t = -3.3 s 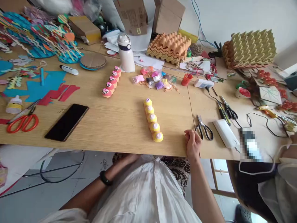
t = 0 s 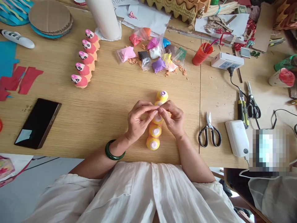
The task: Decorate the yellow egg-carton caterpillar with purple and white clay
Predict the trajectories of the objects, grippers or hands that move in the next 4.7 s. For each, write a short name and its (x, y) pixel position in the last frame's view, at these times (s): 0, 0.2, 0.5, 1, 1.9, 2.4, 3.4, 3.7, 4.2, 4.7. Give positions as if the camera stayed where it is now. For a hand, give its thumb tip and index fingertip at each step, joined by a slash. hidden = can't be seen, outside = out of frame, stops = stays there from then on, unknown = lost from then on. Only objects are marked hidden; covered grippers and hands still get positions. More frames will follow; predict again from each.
left hand: (157, 111)/(158, 107) (155, 110)/(157, 110) (154, 108)/(153, 113) (159, 114)/(160, 108) (157, 111)/(158, 108) (154, 108)/(153, 114) (154, 109)/(155, 108) (155, 112)/(157, 102) stops

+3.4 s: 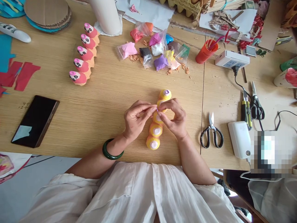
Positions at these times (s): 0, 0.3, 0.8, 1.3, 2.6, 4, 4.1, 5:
left hand: (155, 108)/(157, 108) (156, 112)/(159, 102) (154, 108)/(159, 105) (155, 109)/(160, 103) (154, 105)/(158, 105) (154, 107)/(157, 103) (152, 106)/(159, 103) (156, 111)/(158, 106)

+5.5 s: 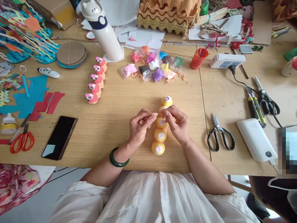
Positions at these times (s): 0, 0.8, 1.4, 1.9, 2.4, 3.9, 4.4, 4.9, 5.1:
small purple clay piece: (158, 115) (157, 116) (160, 121) (158, 117) hidden (160, 115) (161, 119) (165, 112) (169, 109)
left hand: (156, 117)/(155, 117) (152, 114)/(155, 111) (158, 125)/(159, 119) (158, 118)/(158, 115) (155, 107)/(152, 111) (157, 116)/(160, 111) (159, 119)/(160, 120) (153, 112)/(157, 114) (155, 113)/(159, 108)
right hand: (164, 112)/(160, 118) (159, 119)/(161, 123) (160, 116)/(161, 125) (161, 109)/(158, 120) (170, 114)/(168, 110) (164, 117)/(162, 117) (162, 119)/(162, 115) (169, 114)/(165, 114) (171, 109)/(170, 110)

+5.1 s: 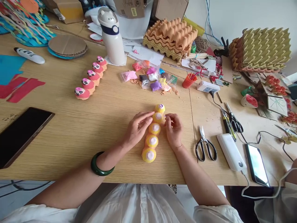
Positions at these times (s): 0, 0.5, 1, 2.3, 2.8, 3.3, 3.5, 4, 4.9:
small purple clay piece: (164, 116) (162, 117) (161, 117) (158, 120) (157, 125) (156, 126) (157, 125) stops
left hand: (151, 118)/(155, 114) (151, 122)/(154, 113) (151, 121)/(154, 113) (154, 123)/(156, 114) (157, 126)/(157, 127) (156, 125)/(153, 131) (153, 122)/(154, 122) (157, 126)/(157, 128) (154, 123)/(155, 125)
right hand: (166, 116)/(164, 118) (162, 116)/(163, 117) (163, 116)/(163, 116) (160, 120)/(159, 124) (157, 123)/(159, 134) (154, 131)/(154, 128) (159, 125)/(156, 130) (162, 124)/(157, 131) (156, 129)/(157, 122)

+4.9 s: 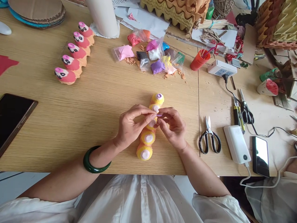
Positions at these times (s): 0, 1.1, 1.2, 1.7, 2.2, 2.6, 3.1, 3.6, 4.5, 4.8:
left hand: (155, 114)/(156, 117) (155, 115)/(155, 119) (154, 115)/(156, 117) (154, 114)/(155, 116) (152, 112)/(158, 107) (155, 115)/(161, 112) (156, 113)/(157, 113) (157, 115)/(158, 113) (158, 116)/(161, 118) (158, 116)/(161, 120)
right hand: (157, 121)/(158, 113) (157, 121)/(156, 119) (158, 120)/(157, 119) (157, 119)/(158, 116) (161, 115)/(161, 115) (158, 117)/(158, 116) stops

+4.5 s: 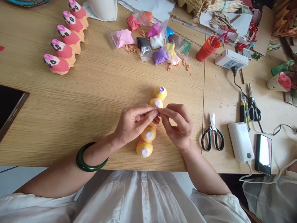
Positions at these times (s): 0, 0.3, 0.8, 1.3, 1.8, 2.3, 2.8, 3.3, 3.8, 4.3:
left hand: (160, 112)/(164, 114) (160, 112)/(163, 116) (160, 113)/(161, 115) (158, 107)/(158, 110) (159, 108)/(161, 111) (156, 111)/(161, 110) (155, 109)/(162, 107) (156, 111)/(163, 109) (158, 111)/(161, 112) (155, 108)/(161, 107)
right hand: (163, 113)/(157, 110) (163, 113)/(159, 110) (163, 114)/(157, 113) (159, 113)/(160, 113) (161, 112)/(161, 116) (161, 113)/(161, 116) (161, 111)/(161, 114) stops

